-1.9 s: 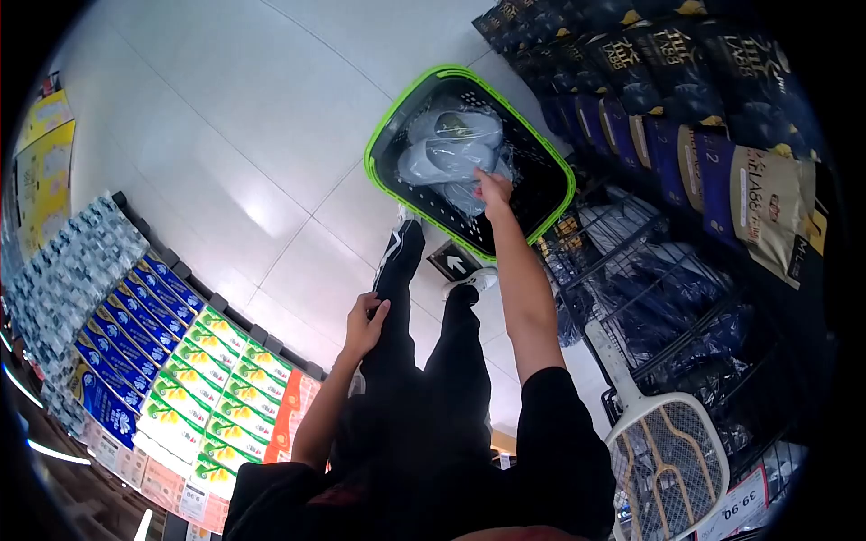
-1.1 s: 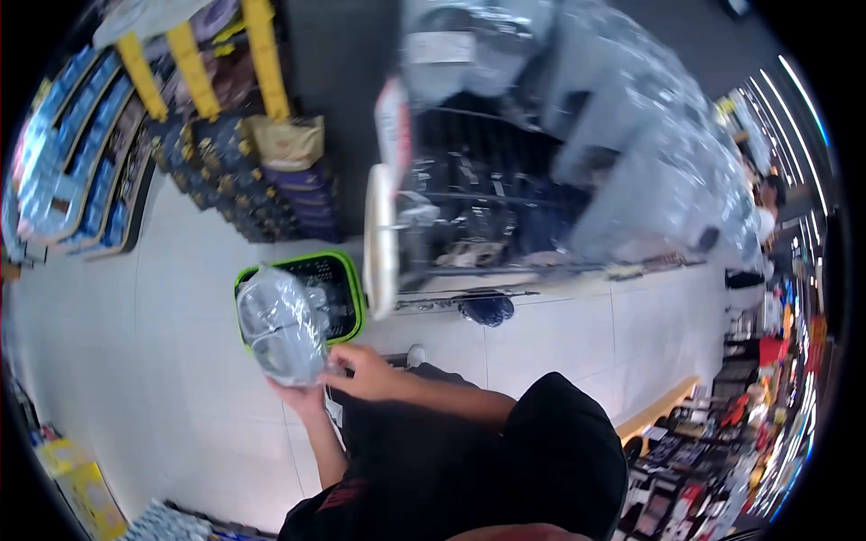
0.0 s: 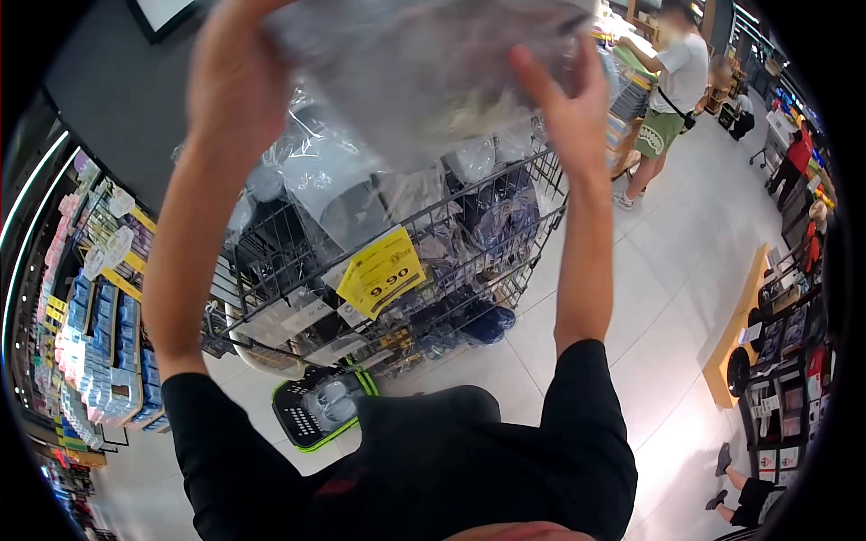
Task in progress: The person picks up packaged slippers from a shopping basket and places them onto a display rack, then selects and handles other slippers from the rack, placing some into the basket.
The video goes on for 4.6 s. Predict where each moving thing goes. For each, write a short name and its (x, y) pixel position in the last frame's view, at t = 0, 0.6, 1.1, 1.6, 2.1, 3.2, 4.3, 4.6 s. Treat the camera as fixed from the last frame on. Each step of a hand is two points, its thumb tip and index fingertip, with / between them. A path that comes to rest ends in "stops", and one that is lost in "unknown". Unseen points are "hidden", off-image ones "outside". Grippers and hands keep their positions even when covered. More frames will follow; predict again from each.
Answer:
gray slippers in clear plastic bag: (433, 74) (507, 97) (501, 114) (489, 114) (344, 114) stops
gray slippers in clear plastic bag: hidden hidden hidden hidden hidden (332, 406) (327, 452) (319, 470)
left hand: (263, 14)/outside (482, 103)/(459, 20) (485, 122)/(480, 67) (479, 167)/(458, 79) (336, 387)/(328, 379) (340, 480)/(350, 483) (304, 462)/(314, 460) (314, 494)/(325, 491)
right hand: (520, 53)/(552, 21) (558, 103)/(566, 66) (523, 90)/(562, 70) (539, 113)/(575, 88) (336, 405)/(328, 359) (337, 394)/(352, 388) (325, 420)/(332, 418) (328, 397)/(319, 393)

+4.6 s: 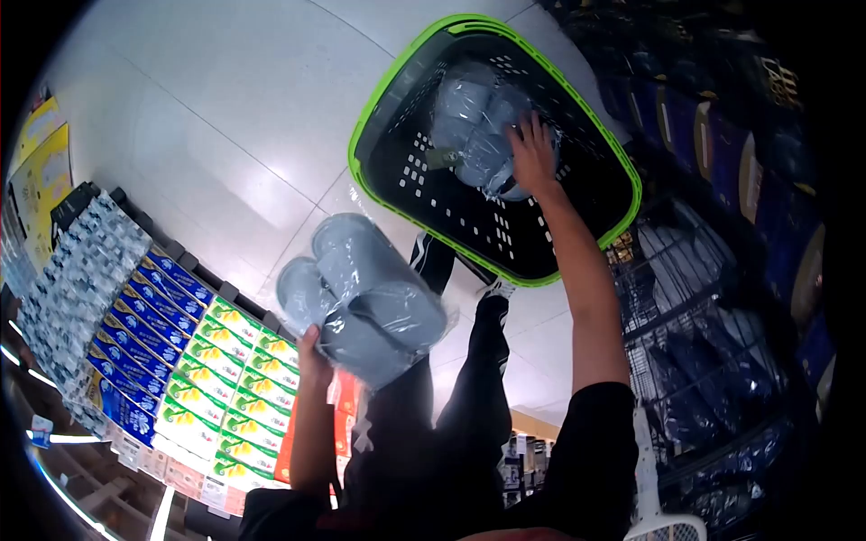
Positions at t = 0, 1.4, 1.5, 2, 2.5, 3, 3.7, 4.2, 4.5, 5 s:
gray slippers in clear plastic bag: (360, 300) (649, 473) (672, 503) hidden hidden hidden hidden hidden hidden hidden

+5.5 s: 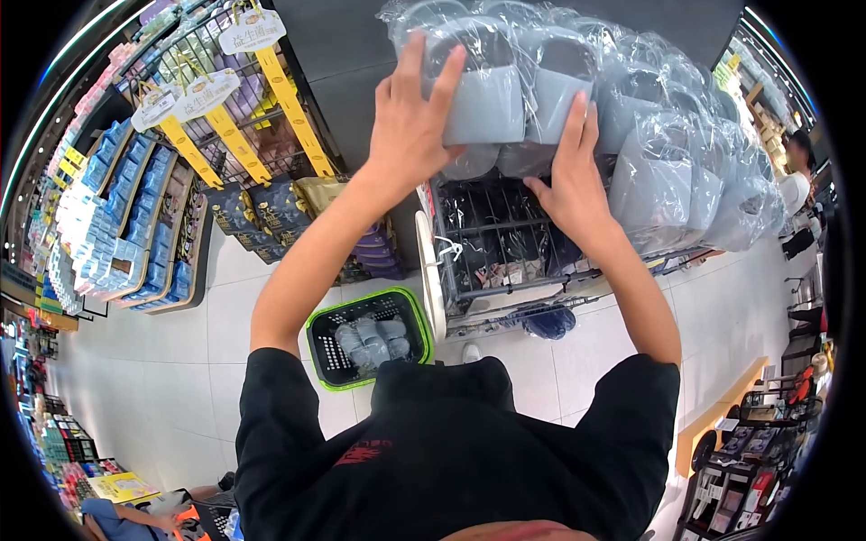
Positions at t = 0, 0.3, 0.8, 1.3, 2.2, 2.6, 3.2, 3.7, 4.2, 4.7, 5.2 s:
gray slippers in clear plastic bag: (503, 92) (510, 106) (510, 118) (502, 114) stops
gray slippers in clear plastic bag: hidden hidden hidden hidden (390, 331) (390, 331) (367, 322) (342, 324) (340, 332) (290, 331) (264, 279)
gray slippers in clear plastic bag with green tag: hidden hidden hidden hidden (361, 341) (361, 341) (339, 339) (320, 339) (307, 339) (229, 361) (232, 341)
left hand: (462, 149)/(463, 52) (464, 156)/(470, 58) (462, 183)/(438, 86) (294, 537)/(282, 441) (326, 327)/(355, 319) (350, 351)/(353, 362) (328, 331)/(314, 348) (310, 337)/(298, 348) (293, 344)/(284, 351) (206, 375)/(210, 375) (203, 352)/(213, 329)
right hand: (536, 179)/(587, 99) (537, 187)/(584, 102) (537, 196)/(596, 113) (488, 314)/(517, 266) (382, 366)/(383, 351) (389, 346)/(397, 346) (373, 326)/(371, 311) (348, 330)/(347, 317) (333, 336)/(337, 322) (283, 345)/(296, 332) (275, 375)/(303, 349)

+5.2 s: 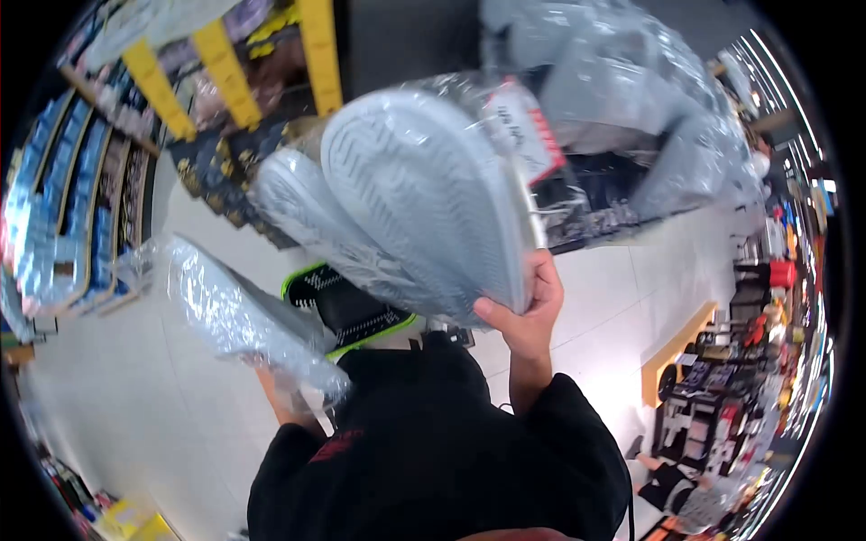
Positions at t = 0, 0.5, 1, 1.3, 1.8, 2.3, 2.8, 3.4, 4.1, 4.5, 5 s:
gray slippers in clear plastic bag: (403, 203) (732, 182) (638, 139) (655, 145) (648, 139) (646, 137) (664, 147) hidden hidden hidden hidden
gray slippers in clear plastic bag with green tag: (250, 318) (381, 234) (407, 236) (410, 228) (418, 221) (435, 199) (616, 143) (655, 140) (621, 144) (625, 157) (620, 157)
left hand: (218, 339)/(228, 305) (353, 278)/(344, 239) (375, 289)/(377, 245) (377, 288)/(378, 241) (382, 289)/(387, 239) (404, 287)/(384, 227) (668, 190)/(584, 66) (737, 194)/(710, 127) (644, 214)/(631, 149) (678, 222)/(672, 143) (671, 203)/(649, 137)
right hand: (481, 306)/(513, 267) (699, 214)/(729, 216) (619, 193)/(626, 179) (648, 186)/(662, 179) (632, 161)/(670, 122) (631, 153)/(667, 113) (649, 178)/(674, 126) (687, 195)/(703, 160) (663, 215)/(666, 187) (671, 210)/(683, 167) (667, 208)/(671, 167)

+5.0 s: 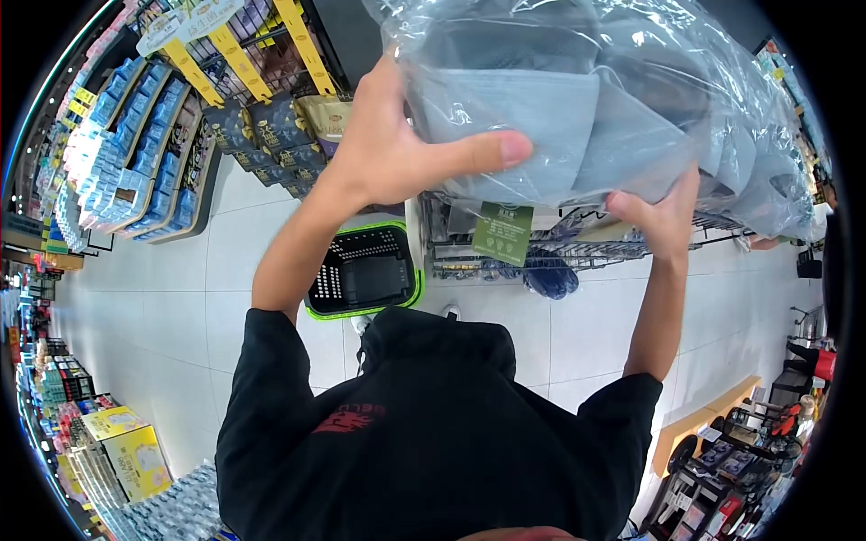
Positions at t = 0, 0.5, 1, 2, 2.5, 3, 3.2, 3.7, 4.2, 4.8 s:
gray slippers in clear plastic bag with green tag: (555, 115) (554, 90) (600, 124) (589, 89) (348, 26) (257, 171) (254, 193) (327, 275) (350, 292) (318, 259)
left hand: (522, 158)/(475, 40) (522, 132)/(472, 31) (509, 230)/outside (548, 181)/outside unknown
right hand: (603, 195)/(639, 125) (601, 189)/(628, 145) (618, 246)/(777, 188) (634, 195)/(757, 96) unknown

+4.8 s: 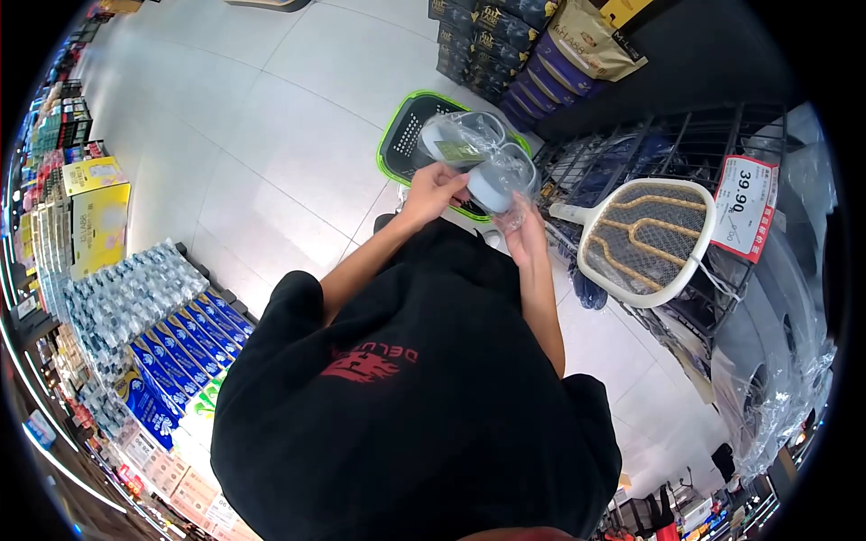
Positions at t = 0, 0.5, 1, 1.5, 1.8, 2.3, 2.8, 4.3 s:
gray slippers in clear plastic bag with green tag: (480, 160) (454, 163) (457, 171) (515, 193) (525, 262) (475, 218) (474, 211) (472, 222)
left hand: (465, 177)/(463, 185) (453, 175)/(450, 179) (433, 191)/(427, 194) (439, 220)/(412, 132) (476, 279)/(509, 176) (453, 244)/(422, 173) (430, 222)/(399, 166) (411, 89)/(453, 118)
right hand: (516, 195)/(516, 187) (534, 168)/(510, 161) (523, 150)/(520, 147) (598, 171)/(588, 170) (624, 182)/(598, 198) (563, 236)/(605, 177) (643, 196)/(624, 194) (548, 150)/(557, 124)

